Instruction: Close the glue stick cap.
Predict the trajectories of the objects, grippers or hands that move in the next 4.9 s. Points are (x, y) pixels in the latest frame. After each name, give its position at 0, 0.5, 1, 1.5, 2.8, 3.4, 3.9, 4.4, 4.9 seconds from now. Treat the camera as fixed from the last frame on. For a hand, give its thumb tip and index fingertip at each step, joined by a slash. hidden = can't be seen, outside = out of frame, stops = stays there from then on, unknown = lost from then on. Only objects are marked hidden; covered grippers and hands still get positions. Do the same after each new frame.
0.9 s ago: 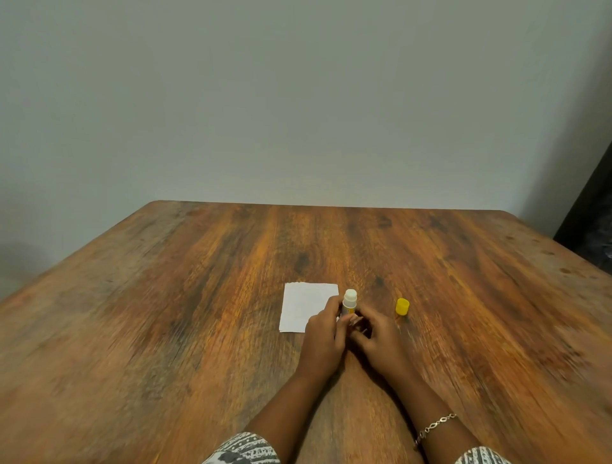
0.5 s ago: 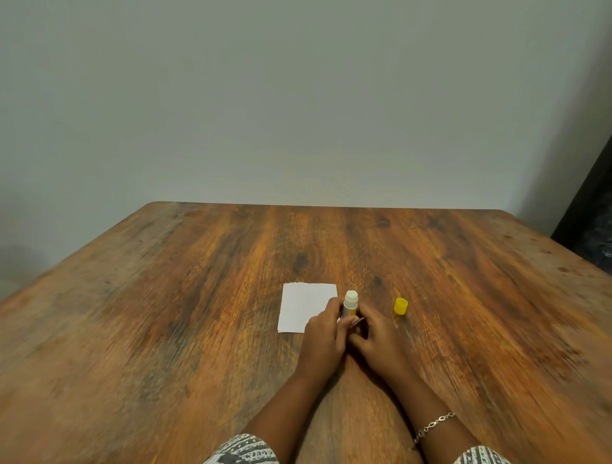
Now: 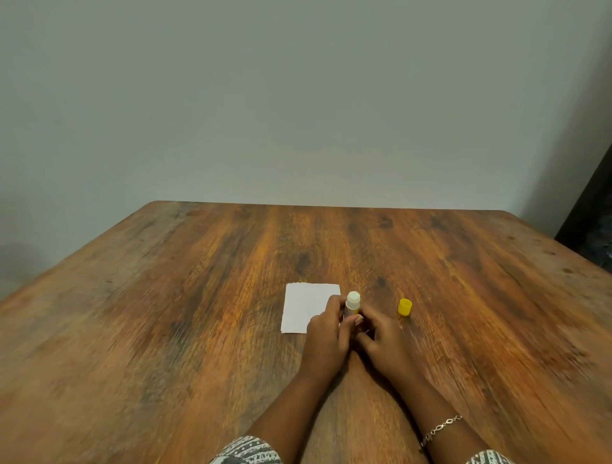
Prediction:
left hand: (354, 308)/(351, 297) (356, 309)/(350, 298) (356, 310)/(349, 300) (357, 310)/(350, 301) (361, 312)/(347, 306) (363, 313)/(349, 306) stops

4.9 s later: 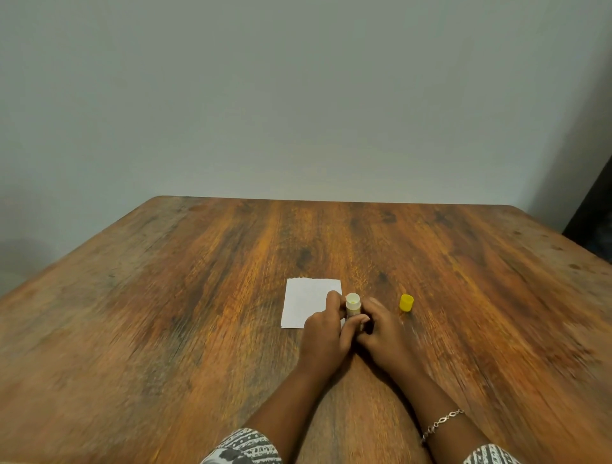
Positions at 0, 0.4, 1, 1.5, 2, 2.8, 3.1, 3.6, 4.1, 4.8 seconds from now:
glue stick: (353, 311) (351, 309) (348, 308) (351, 307) (353, 308) (353, 309) (352, 308) (353, 309) (353, 310) (371, 300)
yellow glue stick cap: (406, 302) (400, 299) (390, 295) (381, 291) (370, 301) (366, 299) (364, 300) (365, 300) (366, 298) (376, 281)
left hand: (365, 311)/(347, 303) (362, 307)/(347, 297) (358, 309)/(347, 296) (361, 305)/(354, 298) (361, 308)/(359, 291) (363, 309)/(359, 291) (362, 308)/(358, 289) (359, 307)/(361, 290) (361, 308)/(365, 298) (357, 302)/(333, 302)
right hand: (351, 326)/(342, 315) (405, 314)/(392, 288) (406, 312)/(393, 306) (375, 294)/(370, 274) (371, 305)/(356, 292) (354, 295)/(365, 298) (354, 298)/(360, 293) (356, 296)/(358, 296) (352, 299)/(355, 302) (363, 288)/(375, 286)

